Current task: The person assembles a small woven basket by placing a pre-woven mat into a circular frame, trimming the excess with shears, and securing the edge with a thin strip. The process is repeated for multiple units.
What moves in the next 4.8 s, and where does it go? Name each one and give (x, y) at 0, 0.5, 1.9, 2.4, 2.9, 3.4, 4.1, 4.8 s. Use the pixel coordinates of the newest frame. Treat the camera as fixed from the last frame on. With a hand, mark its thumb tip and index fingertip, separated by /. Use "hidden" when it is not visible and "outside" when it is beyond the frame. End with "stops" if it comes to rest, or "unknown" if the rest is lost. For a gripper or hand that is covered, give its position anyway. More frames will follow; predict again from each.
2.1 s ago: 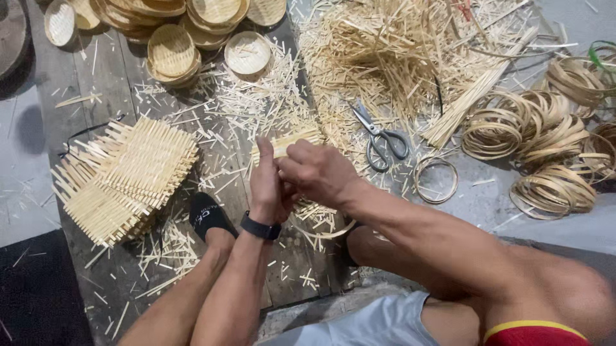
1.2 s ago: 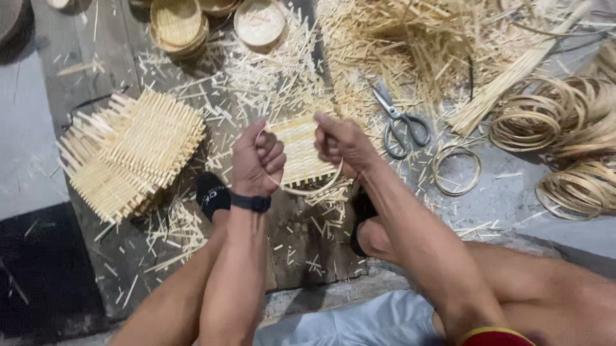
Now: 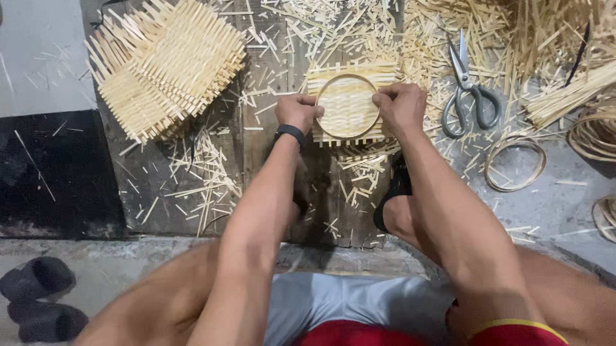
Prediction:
metal shears: (467, 88) (467, 88) (467, 88) (467, 88) (467, 88) (466, 100) (442, 125) (422, 111)
round wooden mold: hidden hidden hidden hidden (372, 105) (365, 119) (365, 104) (375, 113)
thin bamboo rim strip: (346, 106) (349, 107) (358, 109) (356, 115) (361, 116) (366, 117) (365, 102) (374, 111)
woven bamboo mat: (350, 104) (350, 104) (350, 104) (356, 108) (379, 89) hidden hidden hidden
left hand: (320, 110)/(314, 102) (321, 109)/(315, 104) (353, 74)/(352, 74) (354, 80)/(350, 86) (359, 96)/(358, 87) (374, 136)/(362, 107) (380, 127)/(371, 95) (381, 129)/(379, 96)
right hand: (376, 95)/(380, 91) (377, 100)/(382, 96) (347, 138)/(348, 150) (377, 91)/(385, 111) (544, 66)/(560, 67) (457, 133)/(479, 113) (438, 139)/(453, 120) (427, 128)/(449, 112)

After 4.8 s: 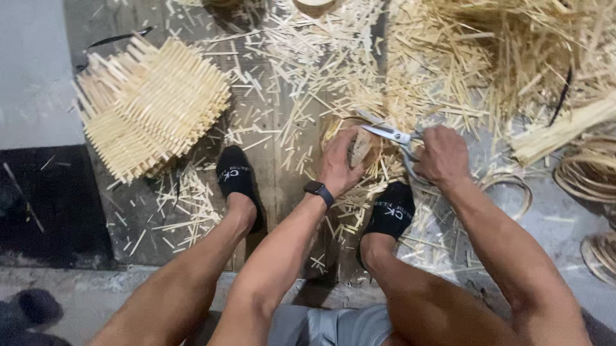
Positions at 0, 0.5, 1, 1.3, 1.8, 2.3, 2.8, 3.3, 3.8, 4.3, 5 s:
left hand: (360, 160)/(356, 130) (355, 165)/(357, 136) (357, 161)/(350, 134) (358, 160)/(350, 131) (364, 166)/(360, 139) (356, 171)/(362, 144) (355, 165)/(344, 131) (364, 165)/(359, 137) (368, 165)/(364, 139) (363, 169)/(368, 145) (347, 173)/(363, 155)
right hand: (410, 158)/(432, 143) (416, 156)/(428, 143) (418, 155)/(429, 150) (413, 165)/(427, 156) (423, 156)/(431, 148) (423, 156)/(435, 143) (416, 154)/(435, 142) (411, 158)/(431, 146) (404, 165)/(428, 150) (408, 161)/(429, 146) (418, 155)/(428, 150)

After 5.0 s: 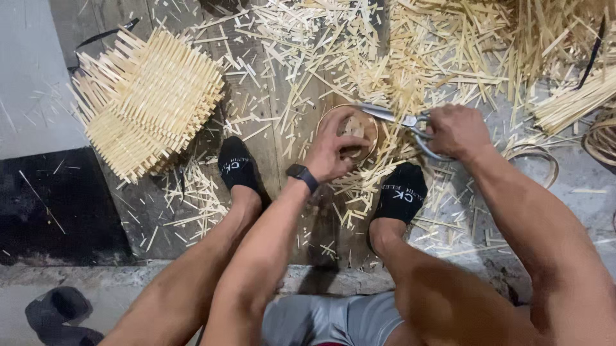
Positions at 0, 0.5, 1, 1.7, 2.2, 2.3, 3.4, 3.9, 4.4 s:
metal shears: (410, 121) (468, 95) stops
round wooden mold: (350, 133) (358, 142) (356, 152) (352, 147) (365, 152) (366, 148) (376, 164) (344, 137) (340, 135)
thin bamboo rim strip: (348, 133) (357, 137) (356, 149) (351, 149) (361, 133) (361, 128) hidden hidden hidden
left hand: (349, 158)/(364, 138) (343, 120)/(345, 111) (338, 125)/(338, 120) (328, 154)/(336, 152) (357, 128)/(357, 117) (351, 123)/(353, 116) (322, 99)/(323, 94) (295, 122)/(288, 112) (178, 113)/(167, 105)
right hand: (427, 132)/(439, 127) (432, 124)/(442, 110) (380, 140)/(380, 143) (376, 149)/(378, 155) (356, 157)/(363, 151) (357, 152)/(363, 149) (381, 168)/(377, 148) (366, 140)/(364, 140) (381, 144)/(373, 150)

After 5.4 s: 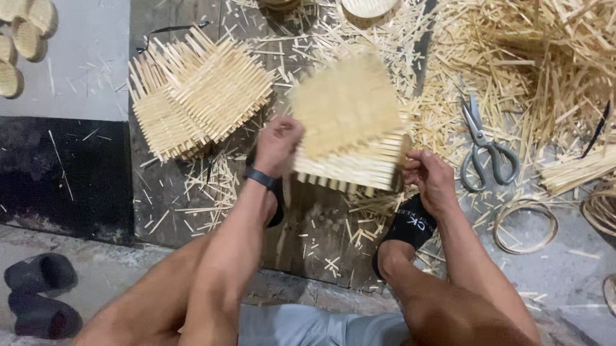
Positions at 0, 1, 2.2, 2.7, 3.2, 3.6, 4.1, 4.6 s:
woven bamboo mat: (345, 106) (204, 109) stops
woven bamboo mat: (348, 163) (361, 162) (371, 158) (368, 159) (369, 163) (369, 162) (374, 160) (376, 155)
left hand: (304, 133)/(301, 129) (318, 168)/(298, 158) (382, 152)/(403, 147) (374, 152)/(399, 146) (331, 164)/(326, 154) (333, 160)/(328, 150) (354, 183)/(363, 170) (354, 187)/(361, 170)
right hand: (426, 150)/(409, 154) (396, 197)/(411, 179) (385, 190)/(398, 180) (389, 184)/(401, 178) (392, 169)/(396, 161) (390, 169)/(394, 165) (393, 166)/(397, 161) (478, 186)/(487, 185)

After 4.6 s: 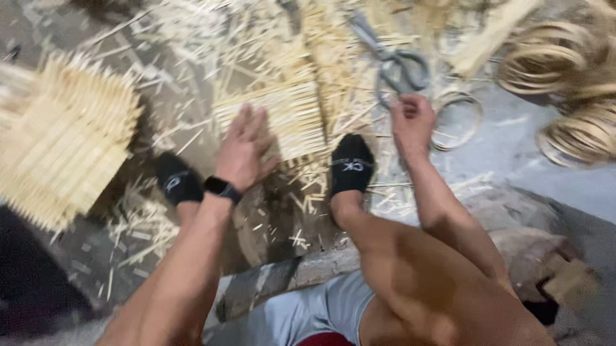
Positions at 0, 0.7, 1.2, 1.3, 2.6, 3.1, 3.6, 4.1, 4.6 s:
thin bamboo rim strip: hidden (495, 94) (373, 95) (370, 101) (275, 141) (278, 156) (265, 118) (274, 120) (274, 117)
left hand: (275, 160)/(274, 140) (290, 130)/(287, 117) (330, 121)/(346, 106) (333, 127)/(347, 112) (187, 109)/(208, 113) (234, 109)/(235, 135) (216, 112)/(221, 117) (240, 123)/(239, 122) (243, 119)/(238, 118)
right hand: (395, 102)/(402, 97) (477, 122)/(473, 119) (432, 151)/(455, 105) (408, 183)/(431, 124) (334, 72)/(310, 92) (297, 87)/(319, 116) (300, 107)/(304, 100) stops

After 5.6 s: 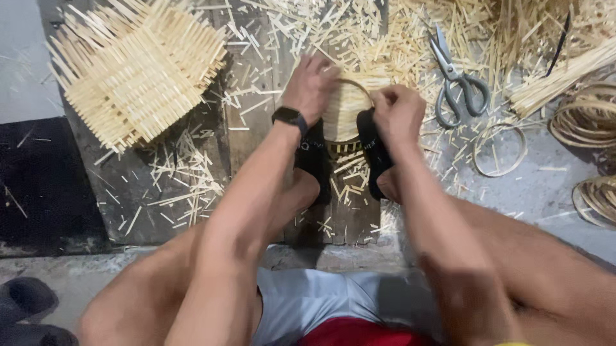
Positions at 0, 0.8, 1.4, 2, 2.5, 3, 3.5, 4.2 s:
metal shears: (454, 79) (454, 79) (454, 79) (454, 79) (454, 79) (454, 79) (454, 79) (451, 103)
round wooden mold: hidden hidden hidden hidden hidden hidden (371, 104) (355, 98)
woven bamboo mat: (346, 111) (346, 111) (348, 101) (345, 98) (346, 97) (339, 109) (376, 84) hidden
thin bamboo rim strip: (345, 109) (346, 104) (347, 103) (344, 102) (345, 100) (338, 110) (345, 105) (355, 96)
left hand: (337, 79)/(339, 72) (345, 77)/(348, 68) (339, 80)/(340, 70) (335, 70)/(331, 73) (333, 64)/(331, 60) (312, 93)/(311, 95) (357, 88)/(362, 73) (366, 119)/(360, 85)
right hand: (371, 102)/(375, 106) (336, 135)/(338, 143) (353, 75)/(349, 66) (358, 75)/(356, 78) (366, 63)/(365, 59) (327, 74)/(337, 79) (563, 97)/(571, 87) (446, 126)/(451, 115)

